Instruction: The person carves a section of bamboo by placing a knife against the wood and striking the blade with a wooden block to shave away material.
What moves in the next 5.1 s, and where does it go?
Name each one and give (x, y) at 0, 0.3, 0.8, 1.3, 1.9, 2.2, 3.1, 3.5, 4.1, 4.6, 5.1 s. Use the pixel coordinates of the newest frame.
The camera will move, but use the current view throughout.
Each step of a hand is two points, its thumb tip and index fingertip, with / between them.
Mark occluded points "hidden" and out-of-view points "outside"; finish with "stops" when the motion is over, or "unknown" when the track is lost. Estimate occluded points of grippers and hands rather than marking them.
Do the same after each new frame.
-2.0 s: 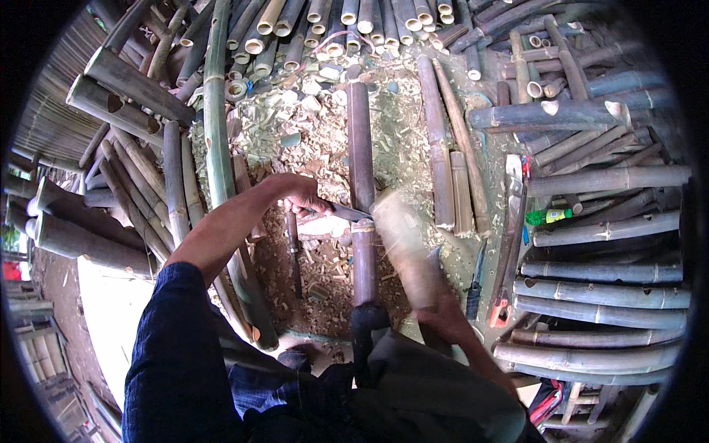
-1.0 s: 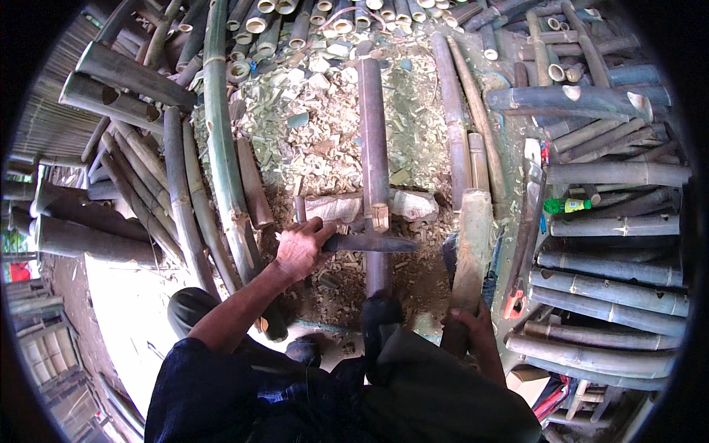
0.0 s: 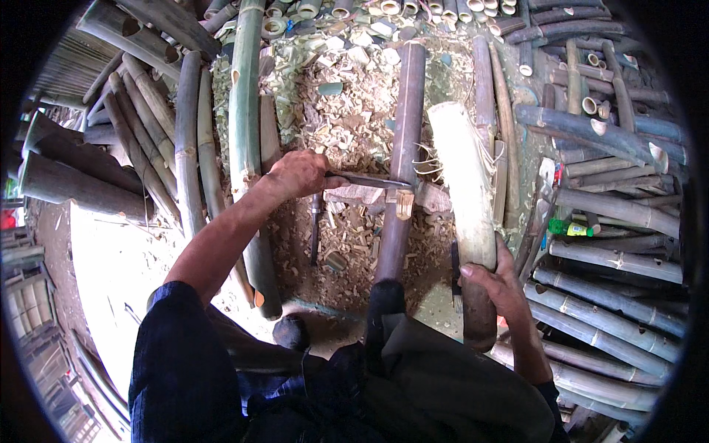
dark-bladed knife: (353, 177) (354, 177) (352, 177) (351, 179) (349, 203) (345, 223) (346, 217) (339, 209) (342, 211) (342, 207) (337, 175)
pale wooden club: (472, 216) (441, 199) (421, 184) (415, 199) (488, 214) (470, 217) (422, 242) (429, 218) (419, 239) (415, 244) (402, 308)
left hand: (344, 185)/(322, 175) (347, 184)/(320, 172) (348, 186)/(317, 178) (348, 188)/(316, 189) (319, 207)/(323, 189) (316, 237)/(322, 213) (311, 220)/(316, 207) (308, 223)/(314, 208) (310, 213)/(315, 200) (312, 207)/(318, 191) (338, 187)/(322, 185)
right hand: (467, 266)/(476, 230) (444, 240)/(464, 206) (437, 212)/(449, 173) (421, 227)/(431, 187) (477, 257)/(484, 219) (463, 257)/(475, 223) (460, 238)/(447, 211) (456, 224)/(441, 202) (445, 237)/(436, 221) (448, 249)/(434, 226) (435, 319)/(427, 289)

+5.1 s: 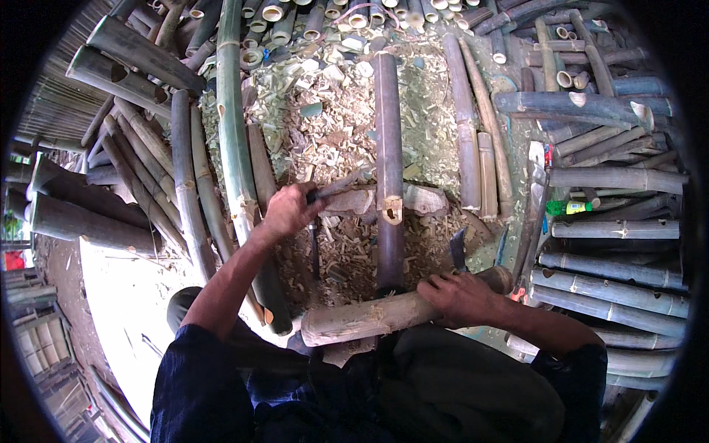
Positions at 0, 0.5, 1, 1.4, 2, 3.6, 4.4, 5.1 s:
dark-bladed knife: (328, 190) (351, 226) (351, 228) (351, 227) (351, 220) (353, 194) stops
pale wooden club: (405, 310) (404, 292) (420, 293) (427, 260) (426, 280) (521, 197) (535, 214) (489, 230)
left hand: (330, 202)/(315, 202) (329, 227)/(322, 222) (322, 228)/(320, 224) (321, 227)/(320, 218) (319, 223)/(318, 213) (349, 202)/(320, 200) (345, 203)/(315, 201) (347, 205)/(324, 197)
right hand: (440, 316)/(427, 288) (445, 299)/(427, 261) (458, 257)/(432, 238) (454, 241)/(443, 225) (452, 240)/(435, 218) (484, 252)/(522, 214) (487, 264)/(511, 234) (479, 273)/(489, 237)

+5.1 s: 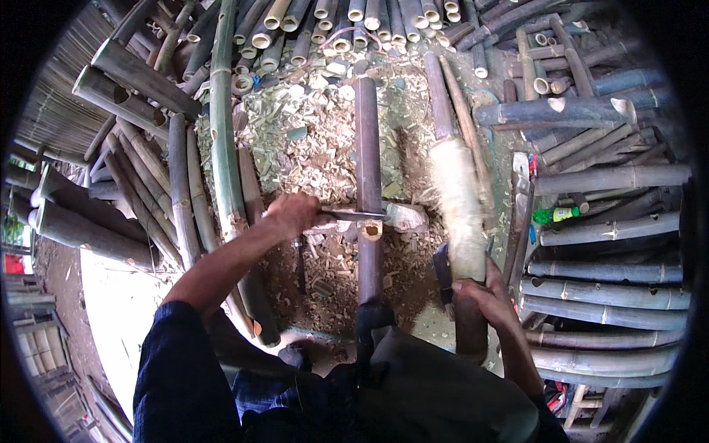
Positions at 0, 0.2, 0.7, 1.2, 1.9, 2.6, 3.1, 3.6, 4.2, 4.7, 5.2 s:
dark-bladed knife: (337, 214) (339, 239) (325, 215) (325, 216) (322, 236) (324, 237) (325, 236) (325, 235) (325, 216) stops
pale wooden club: (465, 241) (475, 234) (439, 226) (404, 227) (418, 173) (398, 240) (388, 283) (396, 243) (427, 216) (411, 219) (401, 211)
left hand: (331, 224)/(310, 217) (325, 245)/(312, 233) (314, 222)/(300, 215) (319, 223)/(298, 216) (307, 244)/(301, 223) (294, 238)/(296, 233) (295, 239)/(300, 228) (298, 238)/(299, 229) (318, 218)/(300, 215) (319, 220)/(296, 219) (314, 225)/(298, 220)
right hand: (456, 284)/(467, 249) (463, 275)/(474, 245) (432, 270)/(446, 230) (410, 255)/(421, 221) (415, 214)/(436, 164) (424, 252)/(400, 222) (424, 261)/(398, 236) (425, 256)/(405, 226) (426, 258)/(446, 215) (412, 247)/(420, 202) (409, 242)/(411, 199)

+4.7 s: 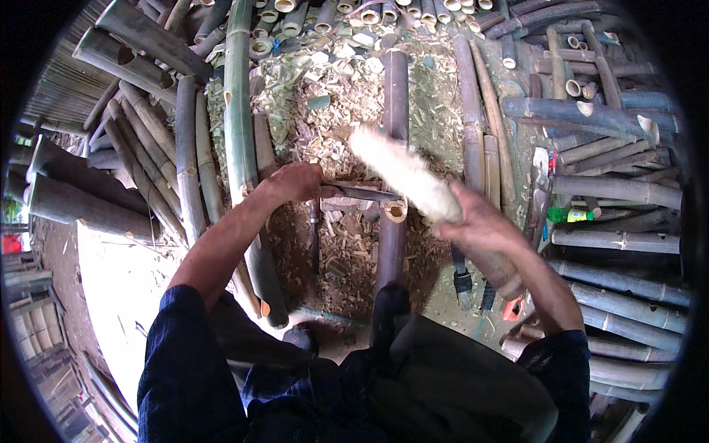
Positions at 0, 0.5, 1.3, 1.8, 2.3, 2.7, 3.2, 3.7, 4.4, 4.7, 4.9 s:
dark-bladed knife: (345, 190) (343, 194) (359, 191) (359, 216) (358, 218) (351, 213) (356, 216) (367, 169) (358, 192) (358, 192) (369, 193)
pale wooden club: (438, 203) (425, 193) (489, 213) (499, 222) (430, 243) (431, 219) (425, 243) (496, 179) (496, 217) (472, 246) (470, 250)
left hand: (335, 196)/(310, 193) (330, 200)/(311, 194) (358, 197)/(327, 195) (340, 218)/(332, 204) (328, 219)/(328, 214) (324, 213)/(324, 209) (323, 220)/(326, 212) (358, 181)/(346, 191) (352, 200)/(326, 194) (350, 196)/(319, 194) (362, 199)/(328, 196)
right hand: (438, 232)/(447, 185) (433, 226)/(436, 181) (476, 251)/(496, 216) (477, 265)/(497, 231) (460, 240)/(452, 211) (460, 229)/(447, 196) (459, 231)/(444, 205) (483, 215)/(500, 181) (484, 256)/(500, 225) (470, 283)/(481, 241) (453, 289)/(470, 260)

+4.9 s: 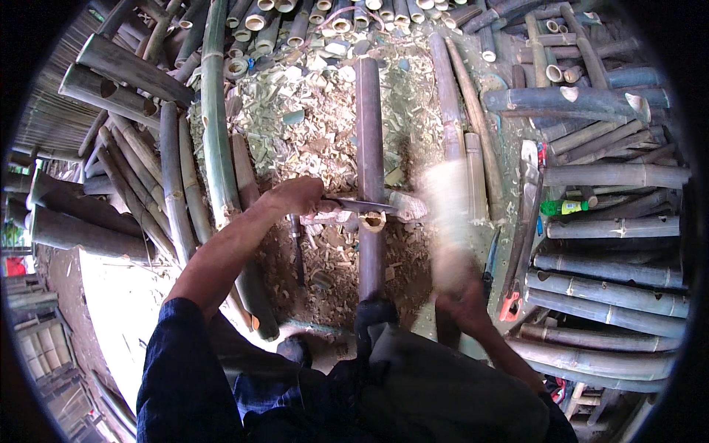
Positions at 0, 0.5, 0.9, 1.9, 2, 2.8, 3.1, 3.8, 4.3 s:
dark-bladed knife: (346, 204) (334, 203) (335, 235) (313, 175) (322, 193) (313, 207) (314, 236) (275, 151) (283, 143)
pale wooden club: (452, 253) (432, 282) (450, 225) (459, 168) (468, 180) (395, 205) (409, 190) (434, 235) (418, 298)
left hand: (339, 211)/(306, 210) (326, 207)/(306, 197) (317, 243)/(310, 229) (315, 192)/(304, 197) (320, 202)/(303, 205) (311, 210)/(290, 203) (306, 240)/(300, 217) (280, 173)/(276, 151) (322, 274)/(333, 257)
right hand: (436, 294)/(454, 263) (437, 321)/(449, 278) (442, 269)/(458, 231) (452, 200)/(470, 165) (453, 207)/(473, 175) (389, 238)/(403, 201) (405, 221)/(417, 177) (433, 273)/(451, 240) (384, 299)/(405, 279)

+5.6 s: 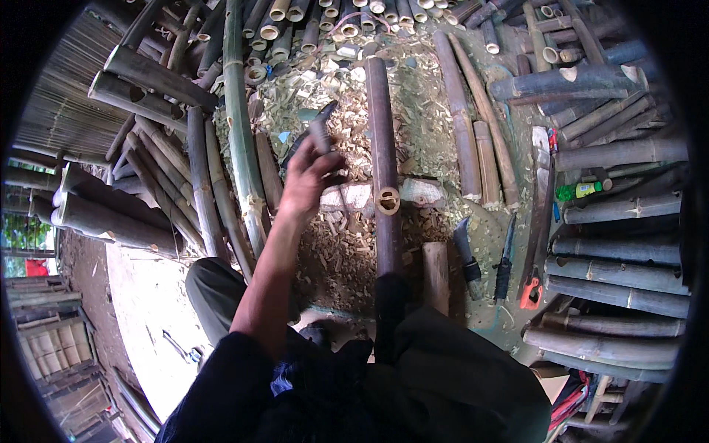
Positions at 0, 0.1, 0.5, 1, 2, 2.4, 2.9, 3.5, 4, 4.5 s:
pale wooden club: (436, 279) (442, 274) (491, 243) (483, 238) (439, 127) (425, 105) (444, 99) (427, 104) (491, 179) (493, 260)
wooden-handled chisel: (328, 161) (374, 148) (411, 156) (408, 169) (384, 179) (380, 162) (379, 161) (390, 163) (368, 155) (440, 227)
left hand: (336, 153)/(334, 137) (383, 146)/(383, 130) (441, 160)/(442, 158) (441, 171)/(438, 172) (412, 188)/(419, 169) (404, 174)/(417, 160) (402, 175)/(415, 165) (410, 179)/(421, 165) (390, 151)/(396, 149) (441, 245)/(467, 227)
right hand: (435, 299)/(455, 272) (444, 301)/(464, 273) (467, 296)/(478, 276) (461, 294)/(472, 272) (465, 215)/(481, 142) (438, 163)/(450, 96) (430, 145)/(448, 79) (431, 161)/(440, 101) (480, 235)/(506, 190) (474, 305)/(490, 284)

